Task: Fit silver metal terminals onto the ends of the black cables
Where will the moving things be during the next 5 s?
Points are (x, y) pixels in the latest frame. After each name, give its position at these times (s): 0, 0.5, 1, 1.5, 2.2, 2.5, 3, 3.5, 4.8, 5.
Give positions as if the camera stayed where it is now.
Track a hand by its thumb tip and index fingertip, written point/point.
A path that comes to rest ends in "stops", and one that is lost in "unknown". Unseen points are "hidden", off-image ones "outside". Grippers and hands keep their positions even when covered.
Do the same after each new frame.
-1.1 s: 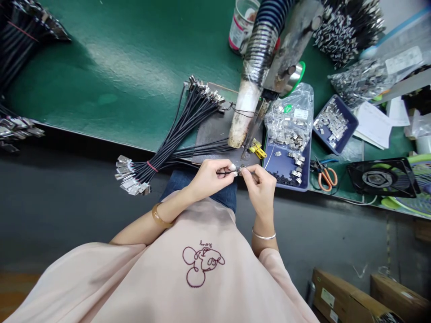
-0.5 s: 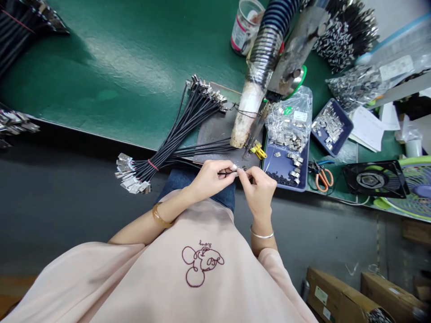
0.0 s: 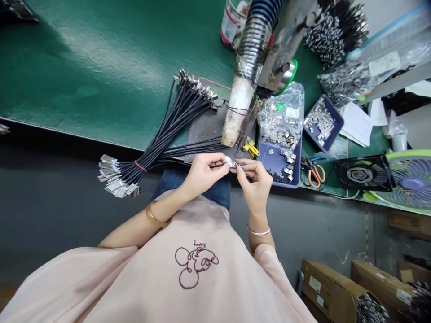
black cable: hidden hidden hidden hidden hidden hidden hidden hidden (183, 154) (177, 161)
thin silver solder wire: (268, 160) (276, 155) (276, 152) (264, 154) (265, 153) (265, 153) (266, 153) (266, 152) hidden hidden
left hand: (231, 165)/(232, 169) (230, 170)/(230, 174) (230, 167)/(229, 169) (230, 169)/(227, 170) (230, 170)/(229, 173) (230, 166)/(231, 168) (231, 161)/(232, 163) (230, 162)/(231, 164) (224, 153)/(226, 154) (228, 167)/(229, 170)
right hand: (240, 168)/(241, 171) (275, 170)/(272, 172) (272, 165)/(273, 167) (241, 165)/(239, 167) (242, 171)/(243, 165) (250, 169)/(251, 170) (239, 165)/(240, 167) (238, 165)/(239, 167) (270, 156)/(271, 160) (268, 163)/(272, 169)

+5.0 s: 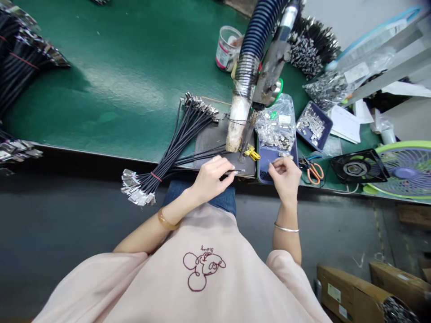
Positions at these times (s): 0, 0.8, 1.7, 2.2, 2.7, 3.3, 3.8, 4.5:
right hand: (269, 165)/(273, 169) (243, 175)/(240, 174) (245, 176)/(246, 175) (244, 171)/(243, 174) stops

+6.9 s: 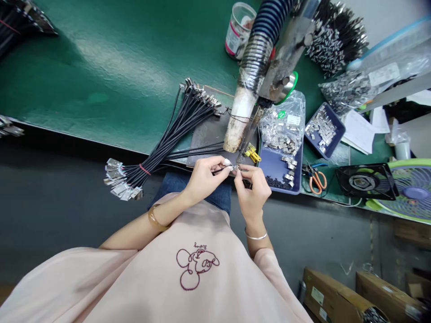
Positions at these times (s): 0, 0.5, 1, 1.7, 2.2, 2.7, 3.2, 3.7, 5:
silver metal terminal: (236, 168) (236, 166) (235, 166) (236, 167) (235, 168) (236, 174) (235, 175) (234, 186) (236, 175)
thin silver solder wire: hidden hidden hidden hidden hidden hidden hidden (278, 162) (264, 159)
left hand: (231, 169)/(231, 171) (231, 170)/(232, 170) (232, 169)/(232, 169) (231, 168)/(231, 168) (231, 170)/(231, 170) (227, 178)/(227, 180) (229, 183)/(225, 186) (232, 188)/(224, 192) (231, 179)/(229, 182)
right hand: (238, 172)/(238, 176) (238, 170)/(238, 173) (238, 169)/(238, 173) (237, 172)/(236, 176) (236, 176)/(236, 178) (242, 173)/(244, 175) (235, 180)/(234, 186) (272, 174)/(273, 178) (240, 172)/(242, 171)

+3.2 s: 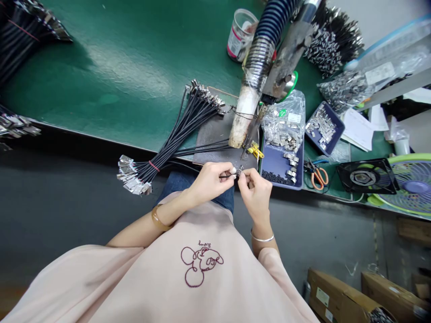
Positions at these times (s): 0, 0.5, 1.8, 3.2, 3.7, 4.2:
silver metal terminal: (240, 170) (240, 180) (241, 170) (241, 171) (241, 165) (240, 162)
thin silver solder wire: hidden (280, 159) (267, 154) (267, 161) (267, 158) (268, 153)
left hand: (234, 178)/(231, 181) (238, 181)/(231, 185) (237, 173)/(234, 177) (237, 172)/(235, 175) (237, 165)/(238, 168) (238, 162)/(239, 165)
right hand: (240, 174)/(239, 181) (275, 170)/(276, 174) (245, 167)/(247, 167) (249, 173)/(247, 169) (245, 169)/(246, 171) (244, 163)/(244, 166)

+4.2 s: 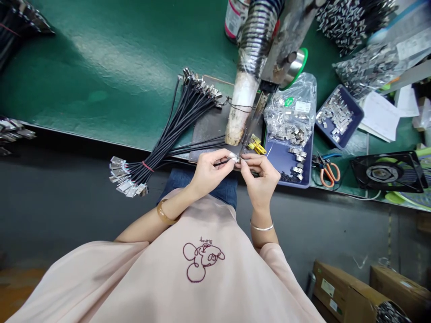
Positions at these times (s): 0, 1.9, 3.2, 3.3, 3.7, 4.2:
thin silver solder wire: (269, 151) hidden hidden hidden (254, 147) (255, 150)
right hand: (242, 162)/(243, 165) (293, 176)/(296, 172) (244, 168)/(243, 169) (240, 168)/(239, 169) (240, 170)/(239, 171) (248, 174)/(245, 170)

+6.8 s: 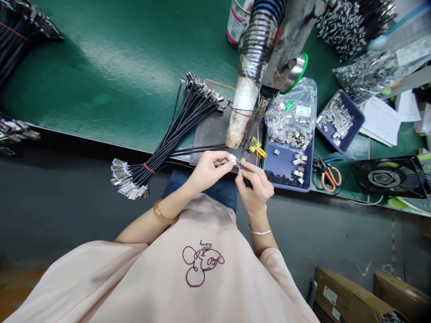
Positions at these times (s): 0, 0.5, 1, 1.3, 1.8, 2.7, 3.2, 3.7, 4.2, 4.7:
silver metal terminal: (240, 164) (240, 163) (241, 160) (241, 162) (239, 163) (238, 162) (239, 163) (240, 179) (238, 175) (243, 186)
thin silver solder wire: (257, 151) (254, 148) (254, 146) (256, 148) (258, 153) (255, 147) (254, 148) (254, 149) (259, 164) (273, 148)
left hand: (237, 162)/(234, 168) (235, 165)/(235, 169) (235, 162)/(235, 167) (234, 163)/(234, 170) (237, 165)/(235, 165) (235, 163)/(234, 163) (234, 165)/(236, 166) (235, 179)/(233, 184) (229, 181)/(230, 184) (238, 189)/(236, 192)
right hand: (240, 172)/(237, 174) (242, 167)/(242, 170) (242, 165)/(241, 169) (242, 168)/(241, 172) (242, 169)/(240, 173) (240, 165)/(240, 168) (239, 170)/(237, 173) (244, 170)/(247, 174) (236, 181)/(235, 180) (268, 163)/(268, 164)

